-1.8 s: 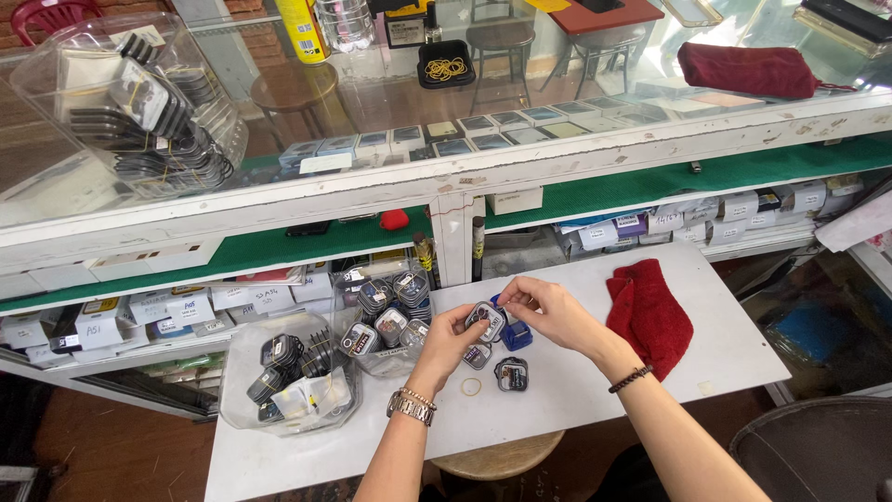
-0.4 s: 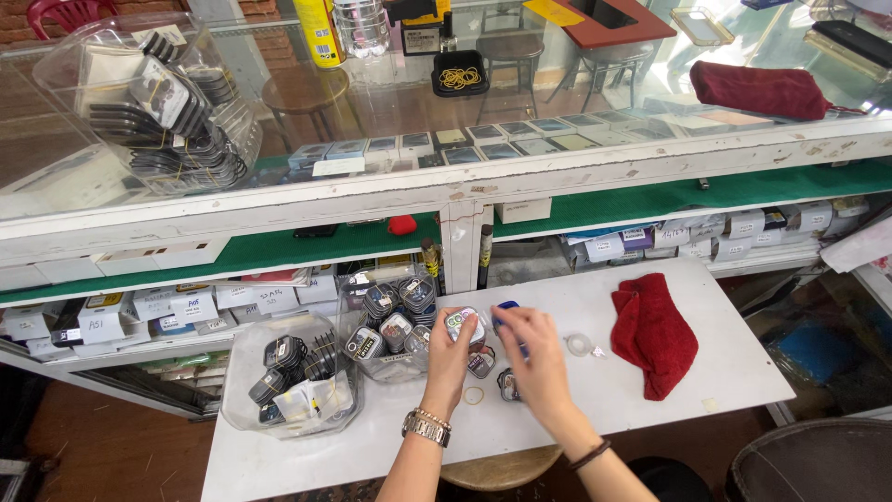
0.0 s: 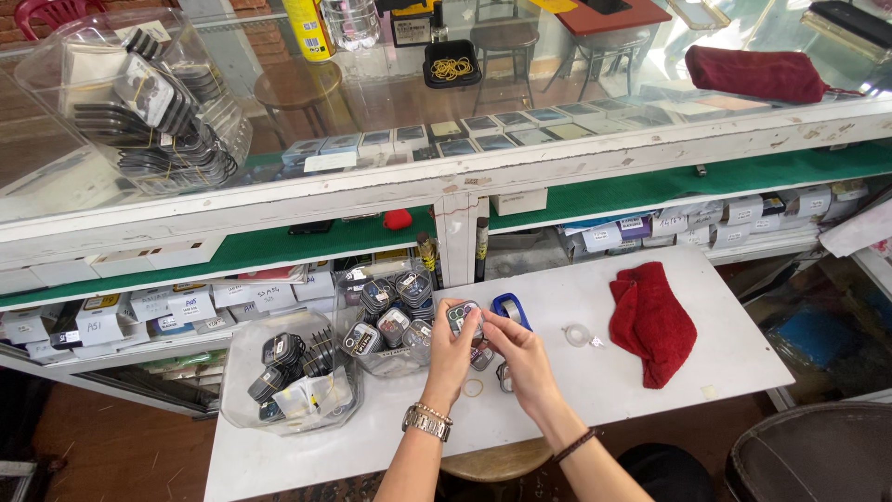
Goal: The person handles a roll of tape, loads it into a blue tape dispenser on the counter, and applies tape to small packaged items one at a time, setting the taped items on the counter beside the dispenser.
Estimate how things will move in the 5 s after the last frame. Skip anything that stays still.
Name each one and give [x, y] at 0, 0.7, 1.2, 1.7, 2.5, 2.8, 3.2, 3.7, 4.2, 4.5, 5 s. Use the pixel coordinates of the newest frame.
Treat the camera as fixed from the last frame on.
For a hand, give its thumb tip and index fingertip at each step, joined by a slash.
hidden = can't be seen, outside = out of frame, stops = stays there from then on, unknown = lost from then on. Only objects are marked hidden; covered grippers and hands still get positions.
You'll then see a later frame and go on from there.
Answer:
small square plastic case: [464, 319] [514, 371] hidden hidden hidden hidden hidden hidden hidden hidden hidden
small square plastic case: [482, 358] [479, 352] [479, 347] [479, 347] [479, 348] [479, 349] [480, 349] [482, 302] [480, 310] [483, 314] [473, 304]
left hand: [476, 312]/[472, 309] [480, 341]/[464, 326] [493, 354]/[472, 315] [516, 353]/[507, 286] [516, 351]/[491, 281] [495, 335]/[482, 284] [489, 346]/[476, 330] [462, 290]/[480, 284] [480, 307]/[485, 293] [485, 309]/[489, 294] [484, 304]/[480, 293]
right hand: [487, 329]/[479, 315] [519, 370]/[520, 359] [528, 334]/[532, 331] [507, 314]/[515, 329] [520, 333]/[524, 339] [532, 338]/[531, 343] [531, 322]/[527, 321] [533, 298]/[527, 292] [510, 316]/[505, 305] [501, 314]/[499, 284] [506, 302]/[511, 273]

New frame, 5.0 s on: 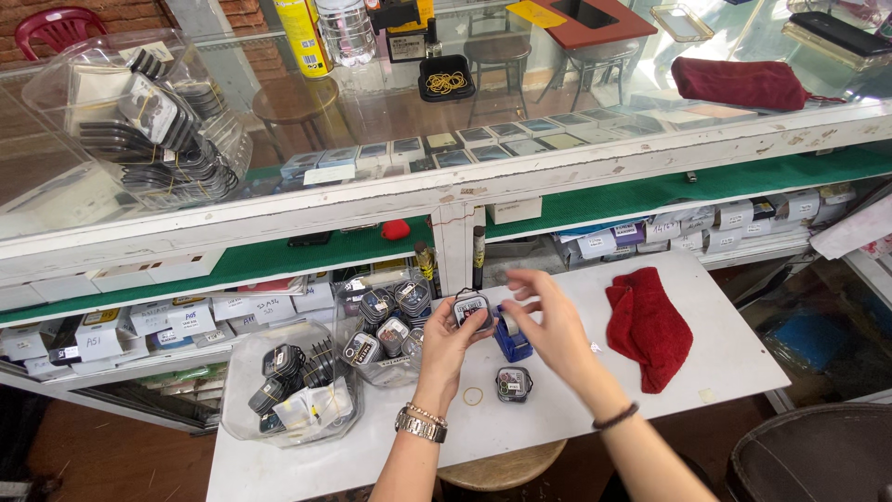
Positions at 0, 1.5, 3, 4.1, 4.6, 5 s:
small square plastic case: [471, 311] [484, 320] [493, 307] [468, 330] [482, 318] [483, 331]
left hand: [483, 311]/[478, 300] [499, 317]/[498, 318] [504, 304]/[499, 296] [482, 314]/[483, 310] [479, 320]/[482, 314] [478, 326]/[487, 313]
right hand: [504, 309]/[508, 280] [522, 329]/[523, 329] [517, 338]/[517, 345] [524, 334]/[524, 340] [525, 317]/[520, 301] [511, 316]/[508, 314]

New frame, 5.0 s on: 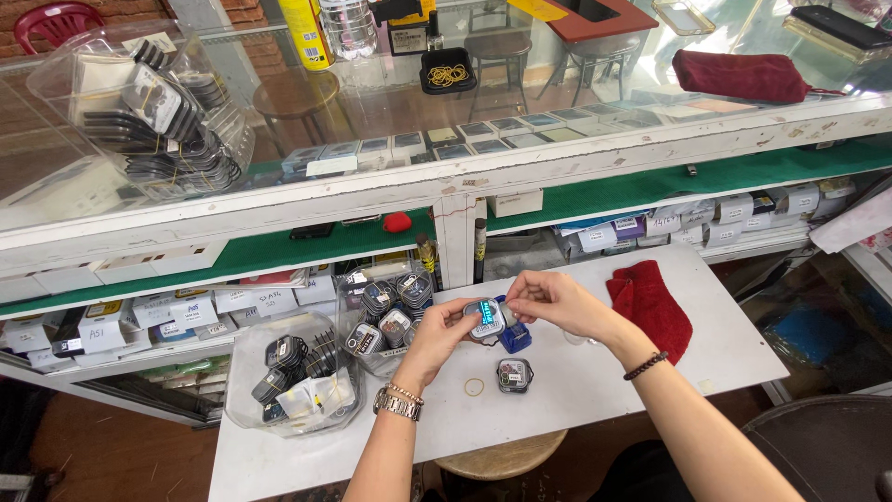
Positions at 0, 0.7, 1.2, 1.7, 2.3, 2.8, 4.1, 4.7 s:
small square plastic case: [485, 319] [481, 320] [473, 314] [464, 309] [493, 310] [510, 370] hidden hidden
left hand: [479, 316]/[489, 304] [478, 317]/[487, 303] [484, 302]/[487, 305] [476, 294]/[471, 305] [478, 291]/[482, 291] [495, 333]/[488, 335] [514, 371]/[506, 329] [518, 373]/[511, 351]
right hand: [512, 306]/[509, 305] [495, 316]/[493, 295] [498, 303]/[493, 281] [487, 321]/[483, 290] [503, 309]/[488, 313] [512, 366]/[507, 350] [519, 368]/[532, 333] [512, 356]/[508, 346]

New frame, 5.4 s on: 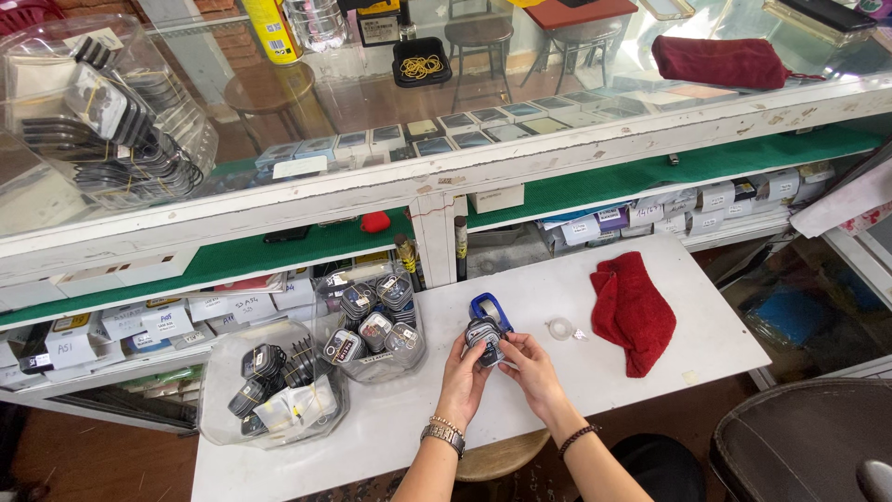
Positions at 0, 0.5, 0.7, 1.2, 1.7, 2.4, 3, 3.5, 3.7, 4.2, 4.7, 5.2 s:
stack of small plastic cases: [484, 342] [490, 354] [487, 349] [473, 340] [485, 350] [500, 360] [446, 344] [451, 360] [461, 352] [463, 342] [451, 329] [483, 327]
yellow rubber band: [460, 387] [460, 387] [460, 387] [460, 387] [460, 387] [460, 387] [460, 387] [478, 364] [486, 354] [504, 330] [478, 329] hidden
left hand: [481, 335]/[479, 320] [482, 333]/[498, 331] [487, 341]/[496, 329] [474, 333]/[478, 319] [493, 351]/[480, 326] [502, 369]/[478, 328] [442, 344]/[447, 335] [440, 360]/[452, 355] [446, 354]/[461, 350] [447, 343]/[460, 343] [444, 327]/[450, 321] [468, 325]/[471, 316]
right hand: [501, 338]/[499, 332] [491, 339]/[492, 328] [496, 321]/[493, 311] [510, 325]/[512, 304] [486, 360]/[491, 321] [500, 371]/[516, 335] [470, 339]/[464, 332] [465, 354]/[468, 352] [470, 340]/[469, 329] [522, 309]/[503, 310] [487, 334]/[481, 343] [495, 330]/[487, 313]

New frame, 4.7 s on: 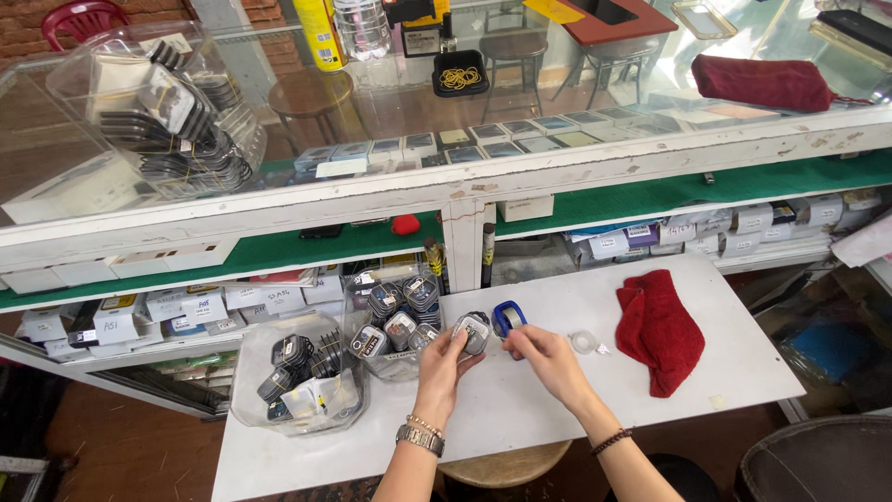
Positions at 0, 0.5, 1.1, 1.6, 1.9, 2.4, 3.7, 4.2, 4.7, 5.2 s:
stack of small plastic cases: [471, 333] [503, 334] [488, 340] [464, 327] stops
stack of small plastic cases: [368, 343] [368, 343] [368, 343] [368, 343] [368, 343] [368, 343] [465, 304] [482, 336] [492, 370] [488, 382]
left hand: [465, 331]/[470, 326] [488, 330]/[492, 323] [474, 318]/[488, 320] [472, 342]/[472, 344] [492, 351]/[478, 336] [429, 311]/[441, 328] [474, 309]/[467, 288] [492, 345]/[481, 317] [498, 379]/[489, 359] [490, 380]/[488, 365]
right hand: [508, 340]/[501, 349] [515, 337]/[508, 321] [499, 330]/[501, 310] [456, 320]/[471, 310] [481, 325]/[482, 292] [462, 305]/[464, 312] [482, 306]/[486, 294] [497, 339]/[502, 336] [498, 365]/[495, 359] [544, 355]/[544, 343]

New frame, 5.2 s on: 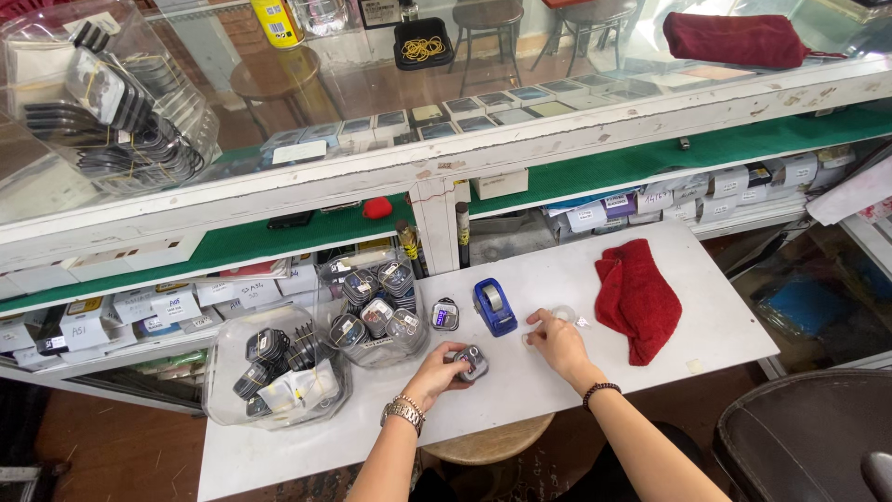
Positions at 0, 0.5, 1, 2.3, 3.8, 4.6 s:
stack of small plastic cases: [470, 364] [485, 350] hidden [480, 347] stops
small square plastic case: hidden hidden [473, 338] hidden [486, 322] [488, 321]
left hand: [474, 360]/[472, 345] [486, 346]/[482, 327] [483, 335]/[479, 341] [506, 359]/[496, 340] [491, 314]/[498, 316] [489, 309]/[499, 315]
right hand: [527, 332]/[527, 320] [480, 362]/[491, 342] [489, 340]/[484, 344] [495, 302]/[501, 314] [525, 324]/[527, 325] [508, 327]/[515, 330]

